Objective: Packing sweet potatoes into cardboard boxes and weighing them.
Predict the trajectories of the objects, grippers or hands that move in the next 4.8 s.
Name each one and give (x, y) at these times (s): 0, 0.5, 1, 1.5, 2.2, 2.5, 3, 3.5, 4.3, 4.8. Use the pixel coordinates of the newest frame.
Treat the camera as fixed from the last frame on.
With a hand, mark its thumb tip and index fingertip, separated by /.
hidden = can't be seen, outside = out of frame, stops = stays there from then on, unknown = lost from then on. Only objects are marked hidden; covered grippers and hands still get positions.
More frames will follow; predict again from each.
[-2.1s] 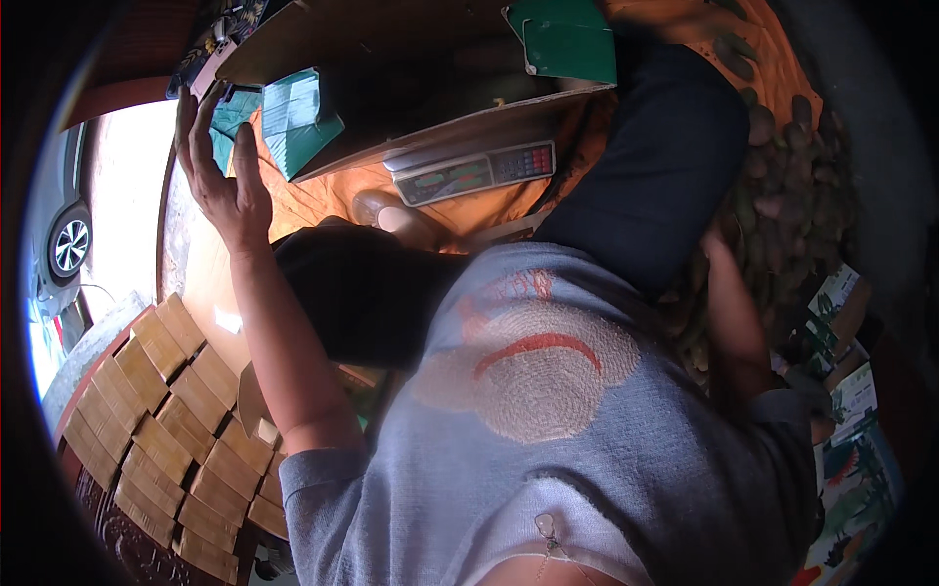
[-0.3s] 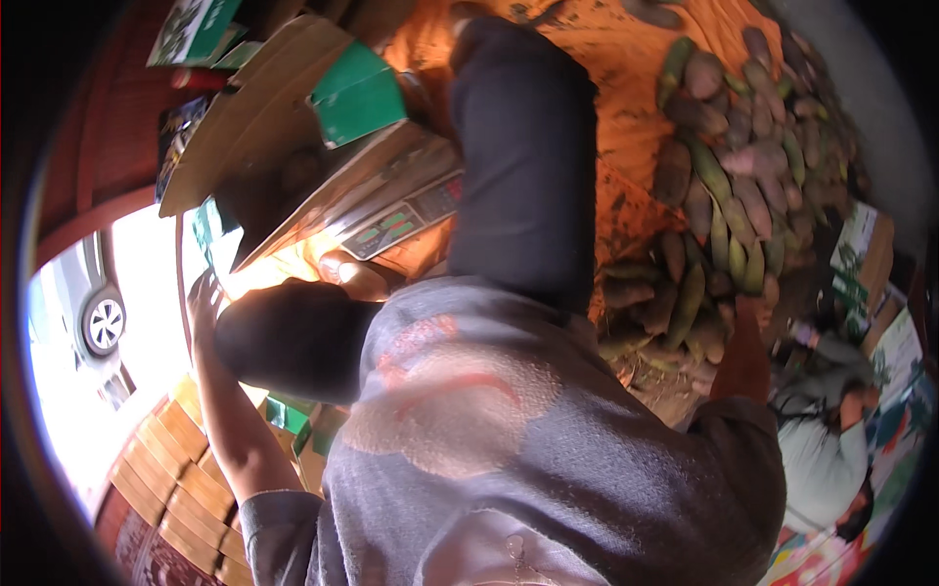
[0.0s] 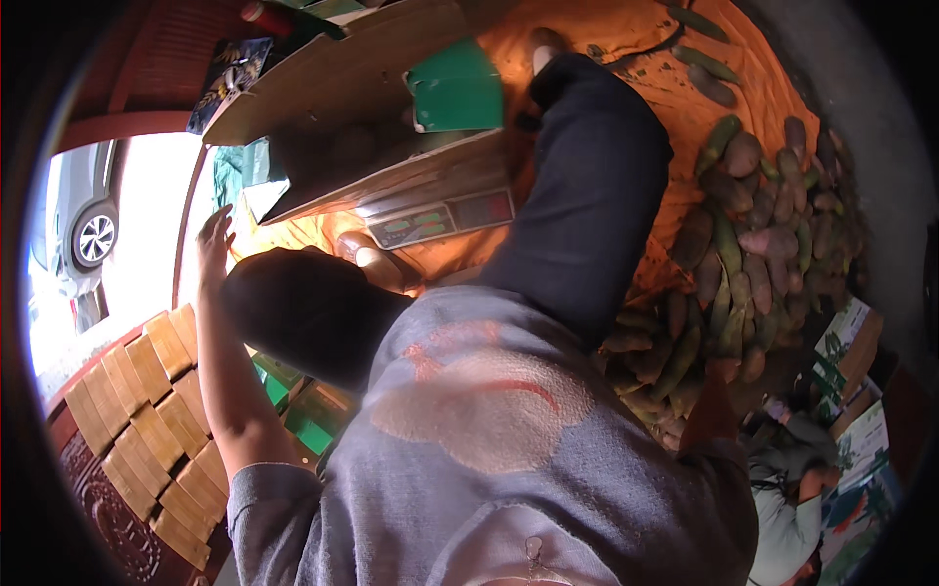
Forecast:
green and brown cardboard box: (359, 125) (359, 125) (359, 125) (359, 125) (359, 125) (359, 125) (359, 125) (359, 125) (333, 146) (318, 130)
long green radish with a root tip: (729, 334) (778, 201) (428, 116) (436, 144) (436, 144) (436, 144) (436, 144) (436, 144) hidden hidden
left hand: (222, 213)/(230, 205) (253, 171)/(258, 156) (227, 192)/(223, 184) (234, 199)/(230, 180) (195, 168)/(192, 155) (199, 166)/(199, 153) (190, 181)/(193, 169) (201, 168)/(200, 155) (222, 125)/(203, 95) (225, 133)/(235, 130)
right hand: (711, 352)/(737, 356) (753, 238)/(786, 229) (402, 123)/(356, 78) (325, 119)/(300, 93) (677, 236)/(676, 224) (642, 251)/(640, 239) (705, 283)/(708, 267) (718, 231)/(720, 215) (410, 168)/(398, 156) (404, 151)/(397, 147)

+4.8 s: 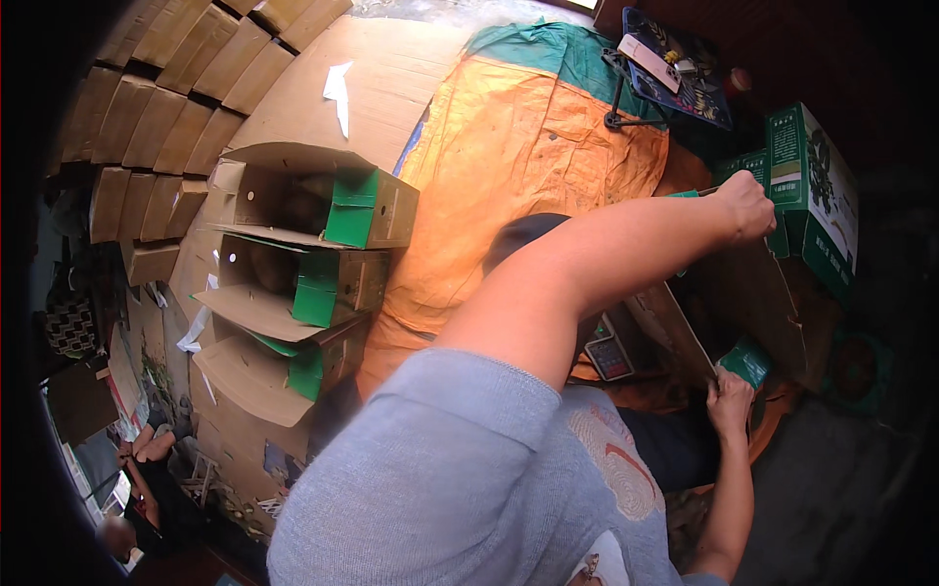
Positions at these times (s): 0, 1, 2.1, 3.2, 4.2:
green and brown cardboard box: (726, 300) (341, 114) (375, 111) stops
green and brown cardboard box: (810, 198) (810, 198) (810, 198) (810, 228) (695, 307)
left hand: (749, 221)/(745, 225) (273, 58)/(286, 51) (754, 156)/(769, 146) (747, 160)/(761, 151) (699, 169)/(693, 186)
right hand: (716, 378)/(719, 376) (418, 157)/(398, 153) (800, 285)/(798, 286) (836, 310)/(839, 301) (722, 426)/(730, 413)

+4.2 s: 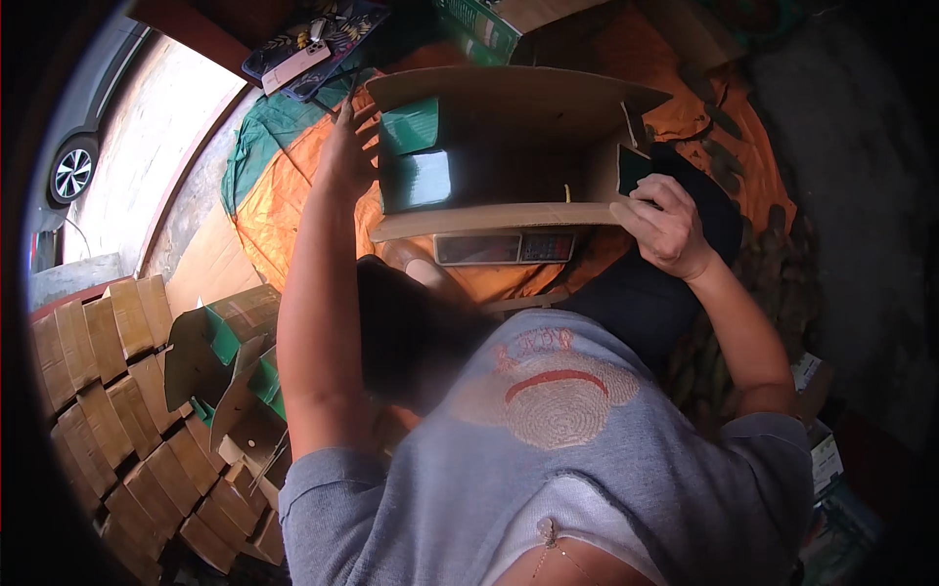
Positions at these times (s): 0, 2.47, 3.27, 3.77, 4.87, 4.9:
green and brown cardboard box: (506, 158) (502, 156) (502, 156) (516, 154) (525, 160) (524, 160)
brown sweet potato: hidden (682, 302) (724, 287) (759, 273) hidden hidden
left hand: (349, 102)/(378, 105) (256, 222)/(252, 211) (273, 190)/(269, 172) (407, 92)/(418, 80) (370, 147)/(391, 120) (368, 147)/(390, 120)
right hand: (633, 221)/(621, 203) (688, 291)/(698, 293) (664, 283)/(677, 283) (749, 278)/(764, 273) (469, 195)/(454, 182) (469, 195)/(454, 182)

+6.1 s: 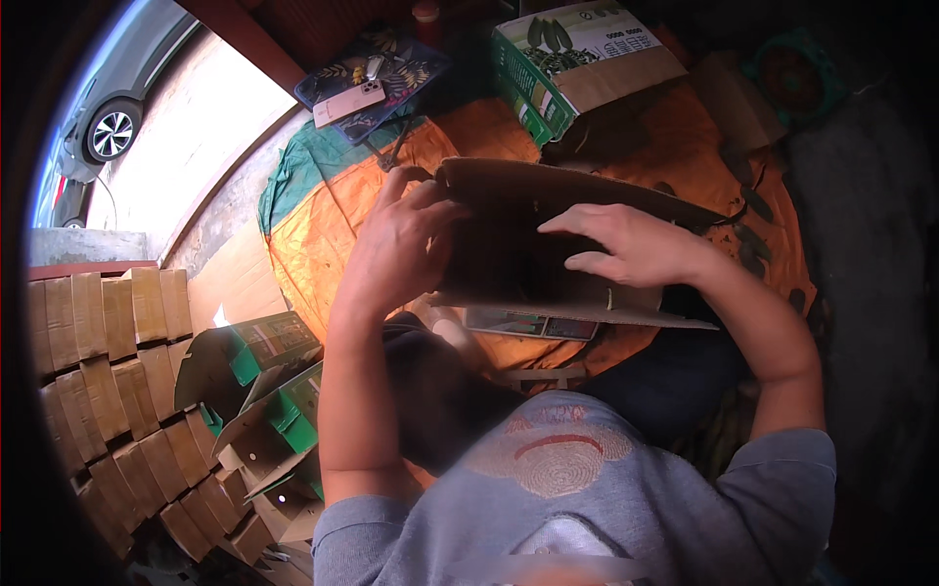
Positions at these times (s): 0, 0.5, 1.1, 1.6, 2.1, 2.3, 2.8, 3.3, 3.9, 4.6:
green and brown cardboard box: (565, 246) (583, 253) stops
long curved green radish: (756, 313) (756, 313) (756, 313) (756, 313) (756, 313) (756, 313) (756, 313) (756, 313) (708, 355) hidden
left hand: (439, 233)/(468, 212) (379, 175)/(387, 155) (374, 248)/(370, 226) (269, 223)/(262, 201) (327, 223)/(319, 208) (304, 233)/(297, 212) (334, 237)/(329, 220) (297, 232)/(291, 214) (331, 222)/(323, 202) (314, 241)/(309, 224)
right hand: (576, 265)/(551, 230) (734, 369)/(733, 362) (742, 382)/(740, 378) (666, 335)/(664, 336) (696, 344)/(702, 349) (685, 339)/(694, 334) (709, 352)/(713, 348) (697, 334)/(695, 342) (645, 414)/(649, 415) (685, 316)/(700, 313)

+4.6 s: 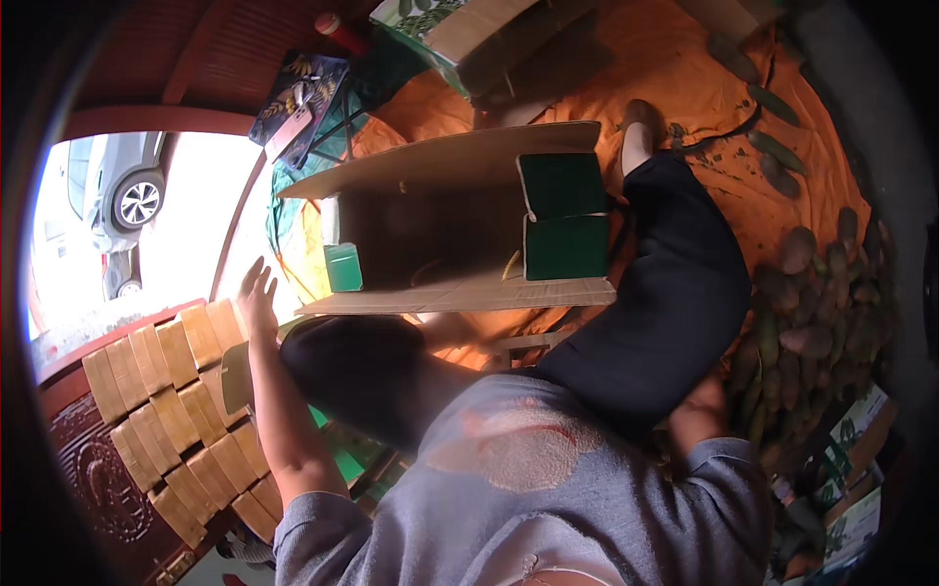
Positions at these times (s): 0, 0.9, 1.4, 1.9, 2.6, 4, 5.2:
green and brown cardboard box: (458, 223) (469, 212) (439, 214) (431, 209) (427, 211) (443, 218) (450, 224)
long curved green radish: hidden (838, 257) (566, 183) (342, 248) hidden hidden hidden
left hand: (264, 271)/(261, 258) (333, 256)/(341, 242) (293, 253)/(294, 237) (272, 241)/(271, 214) (265, 246)/(270, 215) (279, 248)/(270, 211) (276, 249)/(277, 209)
right hand: (691, 255)/(713, 249) (830, 302)/(856, 284) (503, 245)/(441, 167) (455, 230)/(461, 204) (478, 231)/(472, 189) (473, 207)/(466, 188) (440, 240)/(441, 226)

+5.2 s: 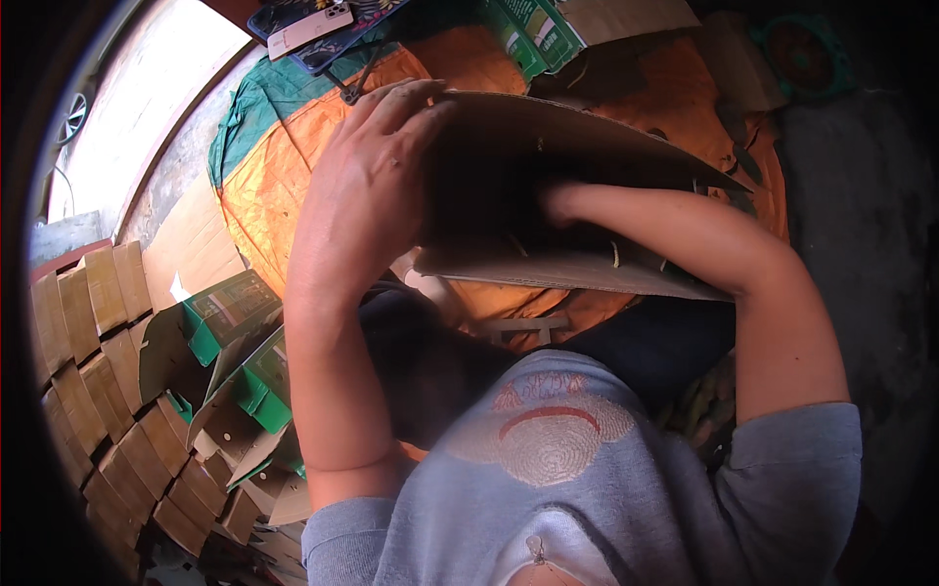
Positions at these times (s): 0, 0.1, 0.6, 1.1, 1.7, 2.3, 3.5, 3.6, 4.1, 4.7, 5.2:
green and brown cardboard box: (565, 198) (557, 199) (576, 200) (601, 201) (601, 201) (601, 201) (601, 201) (601, 201) (601, 201) (590, 189) (571, 191)
large brown sweet potato: hidden hidden hidden (729, 299) (729, 299) (731, 296) (691, 328) (695, 334) (714, 357) (889, 270) (584, 212)
left hand: (406, 160)/(457, 99) (401, 164)/(449, 99) (422, 124)/(448, 90) (263, 171)/(259, 152) (281, 172)/(272, 167) (262, 188)/(249, 186) (268, 195)/(266, 178) (263, 200)/(262, 181) (306, 124)/(308, 95) (550, 200)/(555, 174) (462, 195)/(451, 185)
right hand: (533, 210)/(524, 195) (547, 217)/(541, 194) (758, 299)/(761, 290) (640, 333)/(637, 334) (705, 307)/(710, 301) (708, 294)/(716, 275) (672, 323)/(688, 313) (660, 328)/(674, 322) (694, 345)/(702, 353) (898, 318)/(871, 226) (594, 249)/(597, 183)

